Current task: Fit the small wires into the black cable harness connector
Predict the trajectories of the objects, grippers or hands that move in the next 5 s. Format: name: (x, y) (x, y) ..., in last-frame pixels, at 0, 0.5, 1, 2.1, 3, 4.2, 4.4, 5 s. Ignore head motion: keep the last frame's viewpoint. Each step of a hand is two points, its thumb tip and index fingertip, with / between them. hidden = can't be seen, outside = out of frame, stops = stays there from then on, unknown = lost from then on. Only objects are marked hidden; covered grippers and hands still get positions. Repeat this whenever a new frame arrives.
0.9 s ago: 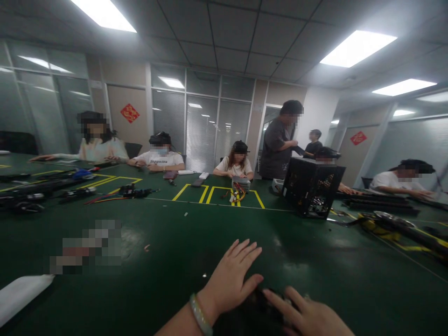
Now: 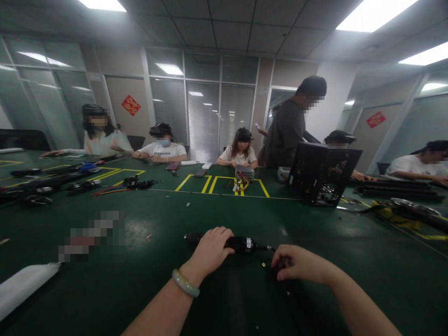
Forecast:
black cylindrical harness connector: (221, 243) (220, 243) (219, 246) (213, 248) (215, 249) (214, 249) stops
black cable with small wires: (290, 283) (285, 294) (284, 294) (279, 281) (282, 290) (274, 288) stops
left hand: (232, 250)/(233, 241) (244, 264)/(245, 240) (248, 259)/(252, 252) (249, 259)/(251, 252) (248, 263)/(249, 259) stops
right hand: (279, 276)/(275, 265) (272, 286)/(265, 268) (272, 273)/(264, 267) (259, 261)/(260, 260) (262, 272)/(262, 273) (258, 262)/(257, 265) stops

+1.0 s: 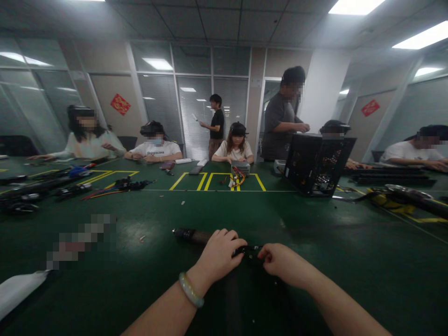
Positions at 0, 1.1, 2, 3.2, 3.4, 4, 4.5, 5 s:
black cable with small wires: (280, 286) (274, 274) (278, 282) (269, 281) stops
left hand: (243, 254)/(247, 247) (244, 254)/(245, 246) (243, 258)/(244, 254) (243, 258)/(245, 257) (245, 257)/(246, 255) stops
right hand: (268, 266)/(259, 260) (255, 255)/(255, 254) (257, 265)/(258, 267) (253, 256)/(252, 259) stops

